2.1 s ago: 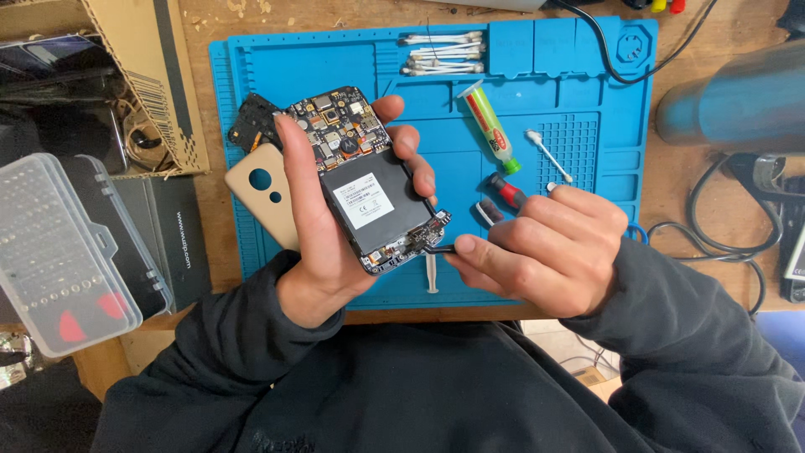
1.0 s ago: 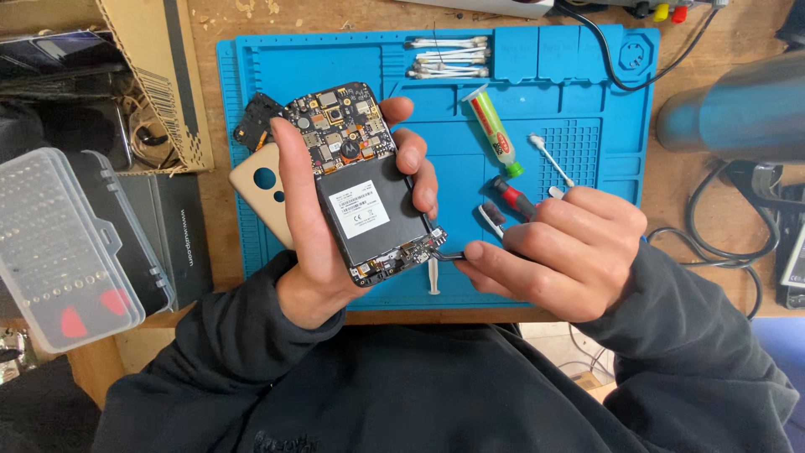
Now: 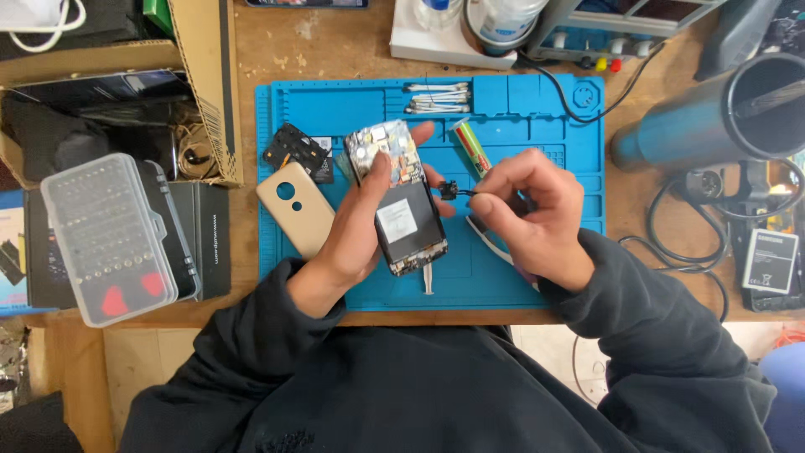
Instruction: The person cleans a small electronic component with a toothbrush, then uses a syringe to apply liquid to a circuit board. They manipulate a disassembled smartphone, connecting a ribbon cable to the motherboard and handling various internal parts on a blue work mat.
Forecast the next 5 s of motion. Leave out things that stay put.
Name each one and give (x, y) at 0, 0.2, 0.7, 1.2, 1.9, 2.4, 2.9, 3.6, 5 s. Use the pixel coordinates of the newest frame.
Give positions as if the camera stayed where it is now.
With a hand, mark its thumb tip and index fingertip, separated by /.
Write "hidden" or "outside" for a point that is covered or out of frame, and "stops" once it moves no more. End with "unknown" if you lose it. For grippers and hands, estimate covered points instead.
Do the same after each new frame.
opened black smartphone: (395, 198) (390, 238) (387, 264) (401, 257) stops
small black circuit board: (448, 190) (453, 176) (434, 190) (421, 207) (413, 222) (415, 252) (417, 258) (408, 250) (420, 228)
black curved tweezers: (475, 194) (480, 180) (458, 194) (447, 210) (445, 220) (451, 234) hidden hidden hidden
left hand: (382, 159)/(424, 127) (404, 225)/(410, 179) (407, 251)/(384, 181) (446, 262)/(412, 188) (424, 248)/(408, 195) (416, 283)/(434, 222) (409, 283)/(436, 238) (388, 236)/(436, 240) (395, 245)/(435, 207)
right hand: (480, 204)/(487, 192) (476, 184)/(477, 183) (458, 193)/(453, 200) (452, 211)/(452, 217) (450, 218)/(454, 225) (461, 234)/(450, 233) (452, 246)/(443, 249) (447, 253)/(438, 254) (447, 237)/(447, 244)

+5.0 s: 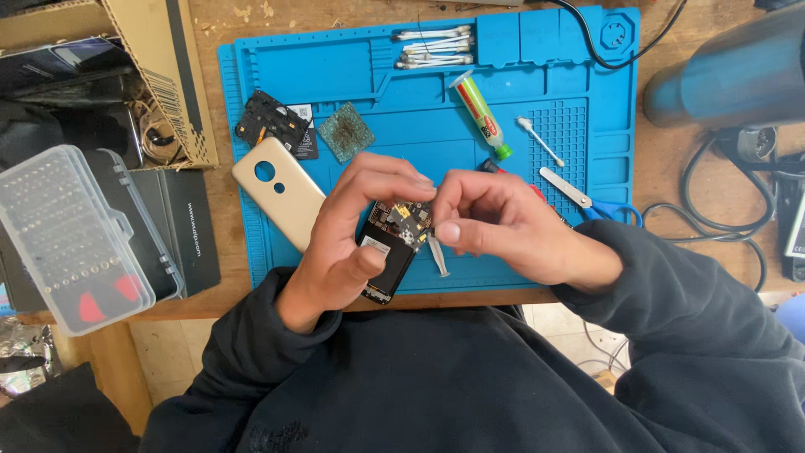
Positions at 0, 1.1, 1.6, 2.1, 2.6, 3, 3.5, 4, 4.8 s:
small black circuit board: (407, 223) (402, 210) (399, 230) (399, 229) (396, 215) (416, 210) (425, 216) (439, 211) (443, 212)
black curved tweezers: hidden (450, 192) (478, 212) (477, 219) (480, 228) (434, 221) (428, 236) (423, 251) hidden
left hand: (372, 256)/(425, 196) (379, 220)/(377, 230) (377, 235)/(368, 246) (381, 243)/(366, 249) (373, 229)/(364, 241) (393, 228)/(393, 235) (401, 227)/(400, 234) (414, 241)/(412, 227) (414, 227)/(414, 224)
right hand: (441, 229)/(442, 234) (452, 199)/(445, 198) (443, 228)/(449, 210) (439, 226)/(442, 213) (443, 236)/(443, 222) (434, 219)/(434, 216) (426, 230)/(429, 229) (425, 235)/(425, 229) (426, 228)/(437, 215)

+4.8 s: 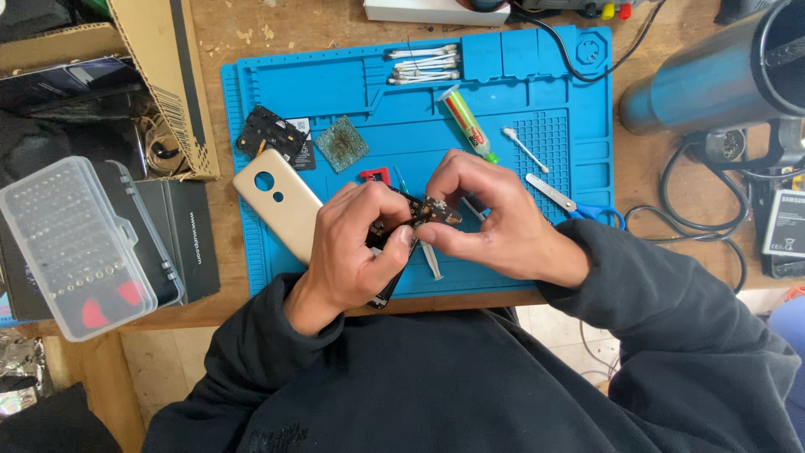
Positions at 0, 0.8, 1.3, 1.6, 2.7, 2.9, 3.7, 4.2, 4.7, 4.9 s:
small black circuit board: (436, 211) (417, 196) (419, 190) (415, 188) (420, 198) (421, 199) (421, 203) (421, 204) (422, 206) (424, 210)
clear syringe with green needle hub: (430, 255) (430, 255) (429, 249) (429, 263) (522, 159) (532, 165) (526, 174) (531, 207) (520, 217) (522, 216)
left hand: (409, 225)/(409, 224) (398, 204)/(395, 206) (398, 199)/(397, 193) (394, 198)/(394, 195) (400, 204)/(403, 200) (401, 204)/(404, 204) (401, 208)/(403, 206) stops
right hand: (421, 226)/(430, 214) (446, 273)/(442, 268) (432, 253)/(447, 263) (431, 298)/(431, 285) (559, 172)/(558, 148) (594, 149)/(574, 151) (634, 140)/(570, 158) (695, 231)/(569, 200) (665, 205)/(553, 234) (665, 207)/(564, 231)

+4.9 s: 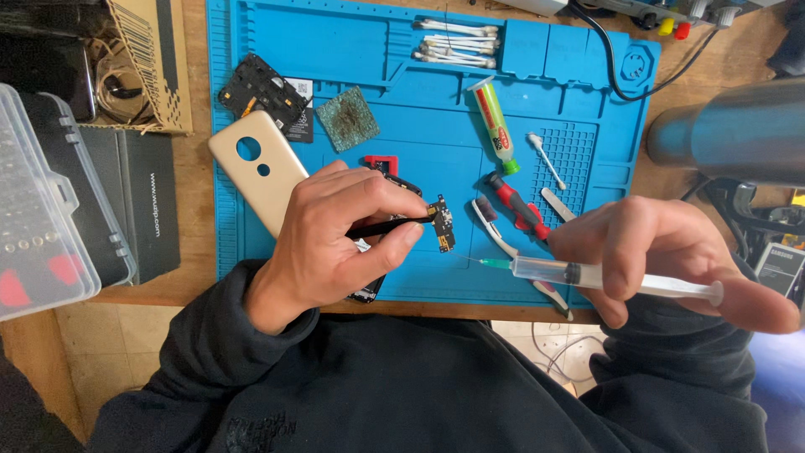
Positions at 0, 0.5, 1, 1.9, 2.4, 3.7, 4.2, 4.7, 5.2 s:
small black circuit board: (443, 224) (443, 227) (441, 229) (443, 230) (448, 226) (460, 250) (468, 260) (461, 257) (459, 250)
clear syringe with green needle hub: (587, 276) (579, 268) (574, 269) (595, 263) (591, 261) (484, 206) (509, 197) (492, 199) (488, 203)
left hand: (418, 221)/(422, 218) (420, 225)/(423, 221) (420, 228)/(422, 221) (422, 227)/(423, 224) (421, 225)/(423, 224) (443, 254)/(438, 246) (454, 256)/(457, 238) (452, 281)/(448, 251) (442, 261)/(431, 249)
right hand: (785, 313)/(617, 289) (768, 306)/(602, 281) (760, 315)/(592, 279) (802, 291)/(626, 273) (789, 293)/(613, 278) (469, 272)/(472, 242) (487, 277)/(495, 236) (478, 272)/(472, 232) (486, 259)/(479, 237)

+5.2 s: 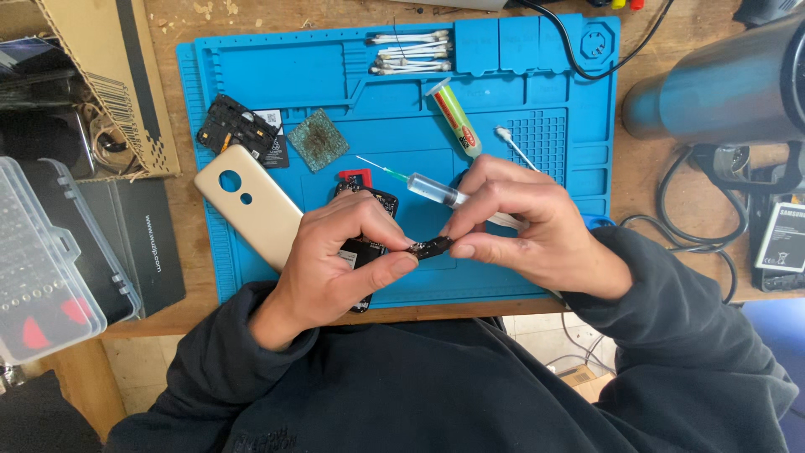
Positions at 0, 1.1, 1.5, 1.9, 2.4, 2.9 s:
small black circuit board: (430, 248) (388, 242) (380, 248) (368, 249) (381, 258) (386, 263)
clear syringe with green needle hub: (453, 199) (507, 268) (500, 271) (506, 261) (506, 263) (509, 270)
left hand: (413, 260)/(404, 250) (394, 292)/(381, 209) (387, 299)/(372, 214) (364, 298)/(360, 210) (376, 310)/(383, 224) (378, 315)/(391, 228)
right hand: (458, 254)/(449, 232) (682, 271)/(522, 298) (665, 260)/(520, 296) (665, 270)/(527, 288) (658, 275)/(529, 293) (661, 288)/(527, 299)

